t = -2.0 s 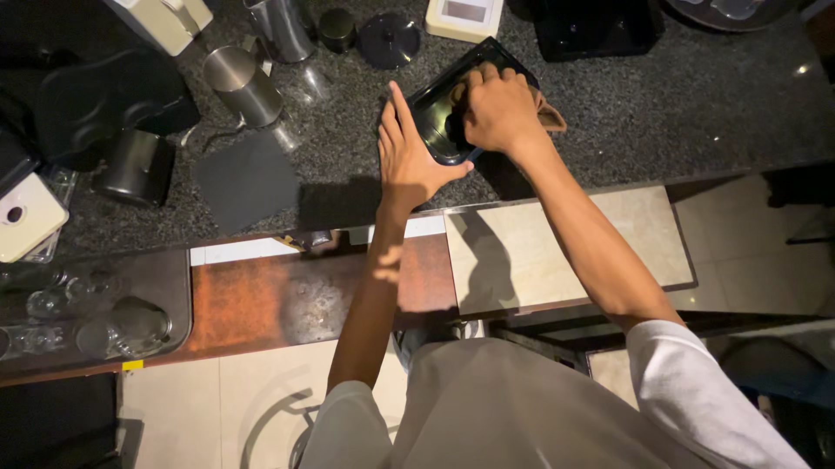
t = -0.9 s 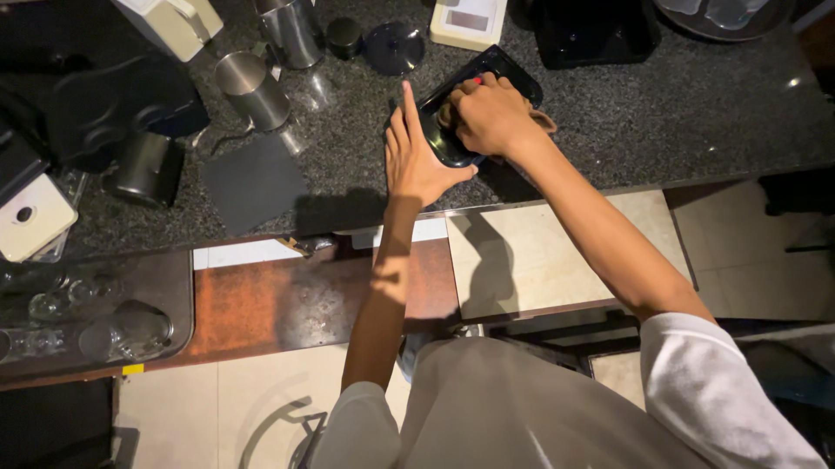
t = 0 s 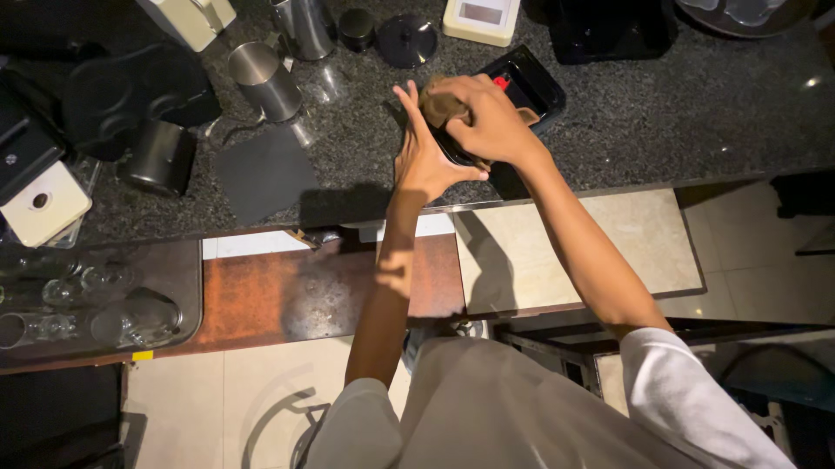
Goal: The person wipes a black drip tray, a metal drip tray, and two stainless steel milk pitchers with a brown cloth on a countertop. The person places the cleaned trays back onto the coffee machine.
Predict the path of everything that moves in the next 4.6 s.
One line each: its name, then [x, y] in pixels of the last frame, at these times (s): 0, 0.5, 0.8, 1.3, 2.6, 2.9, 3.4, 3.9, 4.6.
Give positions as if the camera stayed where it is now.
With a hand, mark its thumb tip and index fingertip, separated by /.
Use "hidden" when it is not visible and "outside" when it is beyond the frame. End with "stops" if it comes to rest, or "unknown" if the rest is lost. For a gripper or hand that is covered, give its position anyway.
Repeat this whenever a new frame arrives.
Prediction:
brown cloth: [459, 109] [471, 143] [519, 123] [522, 57] [508, 119] [492, 113] [516, 99] [507, 117] [574, 127]
left hand: [487, 176]/[391, 85] [486, 170]/[399, 83] [483, 172]/[406, 81] [484, 173]/[413, 81] [483, 174]/[413, 78] [483, 170]/[415, 78] [482, 173]/[417, 78] [480, 171]/[415, 80] [475, 166]/[409, 78]
right hand: [458, 121]/[438, 91] [471, 153]/[462, 136] [517, 136]/[523, 126] [529, 79]/[527, 45] [472, 137]/[465, 126] [460, 129]/[454, 94] [475, 111]/[478, 80] [461, 128]/[467, 110] [607, 108]/[607, 105]

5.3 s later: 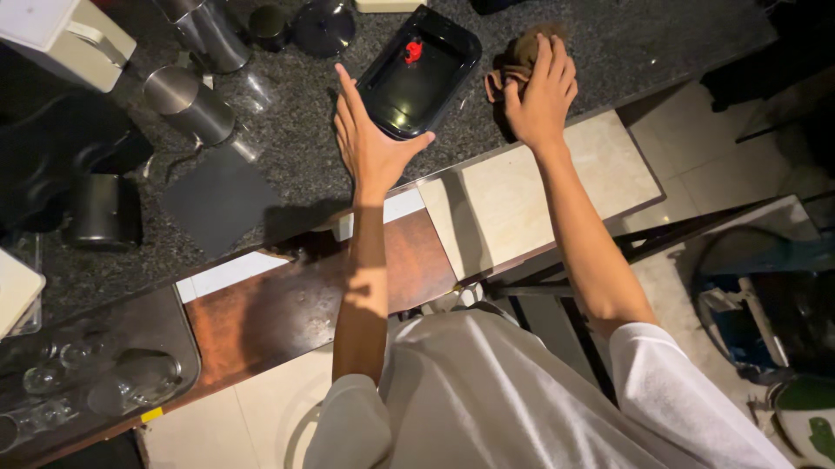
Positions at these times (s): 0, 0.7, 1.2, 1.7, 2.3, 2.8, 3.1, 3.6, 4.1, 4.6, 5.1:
black drip tray with red float: [417, 74] [464, 42] [527, 15] outside outside outside outside outside outside outside outside
brown cloth: [524, 65] [556, 79] [556, 79] [556, 79] [559, 75] [526, 80] stops
left hand: [429, 137]/[332, 66] [475, 112]/[394, 6] [530, 86]/outside [538, 17]/outside [537, 73]/[529, 46] [505, 19]/outside [515, 10]/outside [518, 19]/outside [514, 13]/outside [512, 12]/outside [507, 12]/outside
right hand: [511, 84]/[543, 36] [608, 11]/[585, 4] outside outside outside outside outside outside outside stops

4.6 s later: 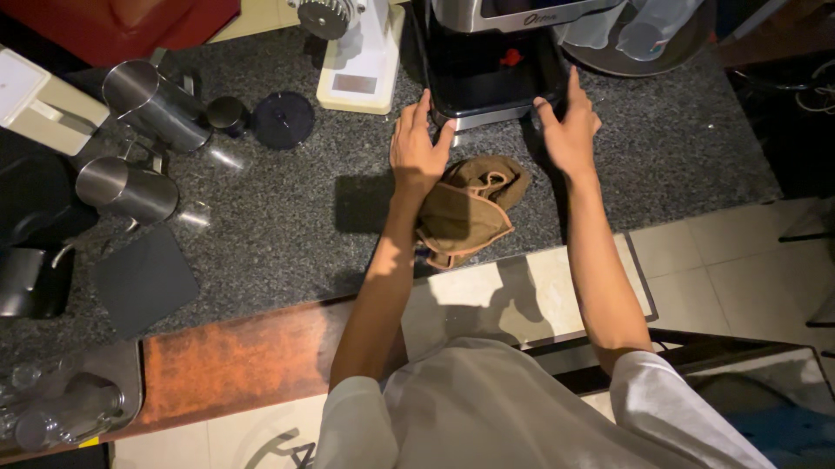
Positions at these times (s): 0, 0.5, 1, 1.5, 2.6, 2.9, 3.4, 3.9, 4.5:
black drip tray with red float: [496, 78] [493, 76] [478, 64] stops
left hand: [452, 125]/[424, 91] [450, 123]/[427, 91] [437, 127]/[424, 96] [410, 188]/[404, 160] [48, 352]/[44, 329] outside outside outside outside
right hand: [540, 104]/[578, 68] [539, 104]/[578, 66] [543, 89]/[583, 55] [558, 103]/[572, 80] [172, 313]/[162, 302] outside outside outside [6, 363]/outside

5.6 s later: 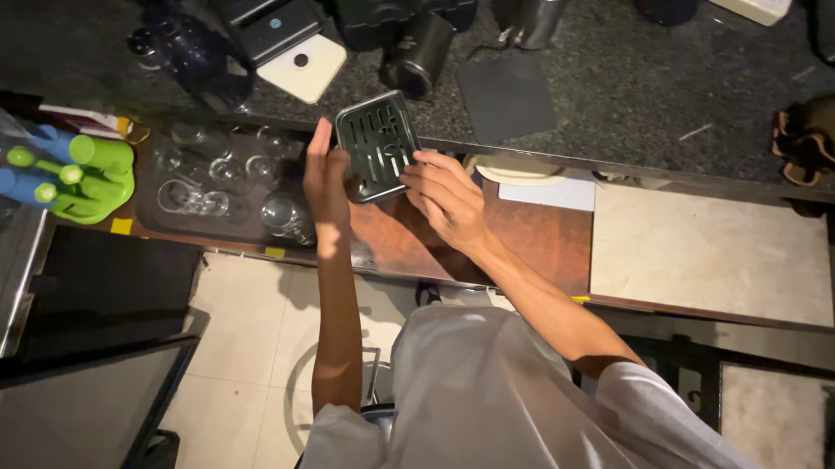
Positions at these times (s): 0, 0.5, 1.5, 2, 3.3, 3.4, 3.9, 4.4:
brown cloth: [806, 141] [806, 141] [806, 141] [813, 158] [805, 145] [805, 146] [807, 130] [719, 135]
slotted metal drip tray: [378, 146] [499, 140] [671, 124] [703, 113] [745, 114] [743, 117] [736, 114] [738, 112]
left hand: [338, 149]/[321, 121] [470, 188]/[470, 152] [618, 96]/[626, 93] [663, 81]/[669, 80] [720, 144]/[708, 85] [721, 145]/[707, 85] [686, 161]/[698, 85] [682, 154]/[701, 78]
right hand: [412, 188]/[408, 177] [534, 194]/[531, 188] [717, 190]/[731, 172] [830, 136]/outside [819, 146]/outside [828, 144]/outside [819, 128]/outside [722, 143]/[731, 114]

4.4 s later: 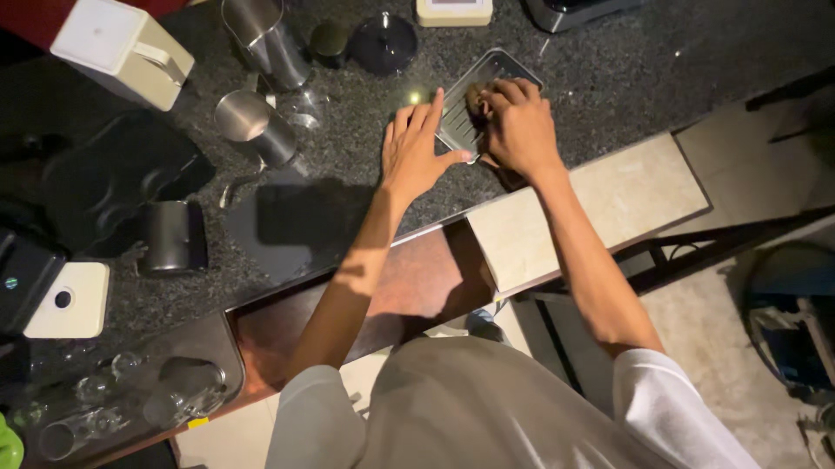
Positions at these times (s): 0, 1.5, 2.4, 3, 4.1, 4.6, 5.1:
brown cloth: [493, 120] [477, 164] [483, 169] [526, 113] [526, 124] [487, 157] [504, 147]
left hand: [469, 160]/[437, 88] [467, 160]/[442, 92] [466, 159]/[442, 92] [469, 157]/[441, 88] [461, 152]/[446, 93] [455, 142]/[447, 92] [453, 145]/[443, 91]
right hand: [499, 126]/[490, 96] [497, 158]/[476, 131] [505, 157]/[480, 134] [540, 85]/[530, 68] [536, 101]/[529, 82] [489, 152]/[495, 130] [500, 134]/[508, 113]

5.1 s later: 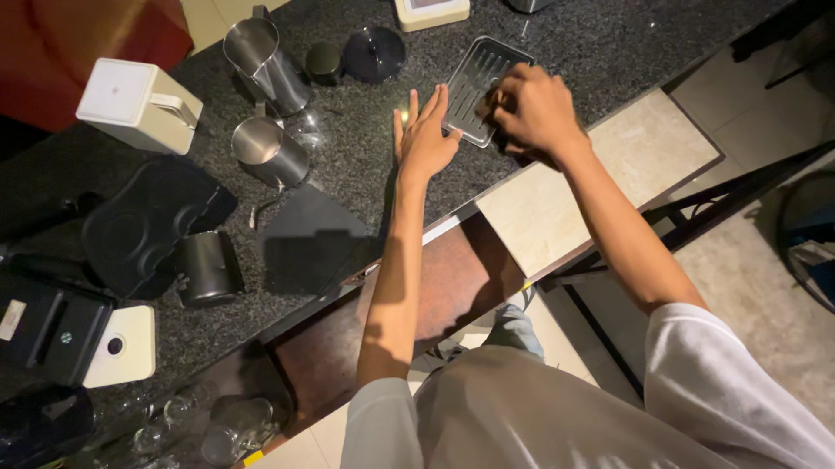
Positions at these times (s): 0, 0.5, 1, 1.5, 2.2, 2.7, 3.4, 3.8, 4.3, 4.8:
brown cloth: [511, 120] [525, 93] [504, 136] [530, 82] [504, 128] [528, 79] [503, 76] [511, 116] [512, 75] [503, 87]
slotted metal drip tray: [485, 91] [482, 88] [483, 89] [479, 92] [485, 90] [481, 88] [479, 87] [486, 88] [480, 87] [490, 74]
left hand: [458, 133]/[441, 85] [460, 132]/[441, 83] [459, 133]/[436, 79] [460, 134]/[433, 79] [462, 134]/[435, 80] [471, 132]/[437, 78] [472, 129]/[432, 72] [460, 136]/[435, 74] [473, 122]/[418, 79] [468, 119]/[412, 82]
right hand: [502, 114]/[506, 93] [510, 86]/[512, 65] [484, 133]/[486, 115] [500, 57]/[508, 47] [483, 131]/[485, 111] [501, 52]/[514, 45] [470, 80]/[461, 69] [462, 116]/[453, 103] [485, 46]/[492, 37] [467, 89]/[460, 78]

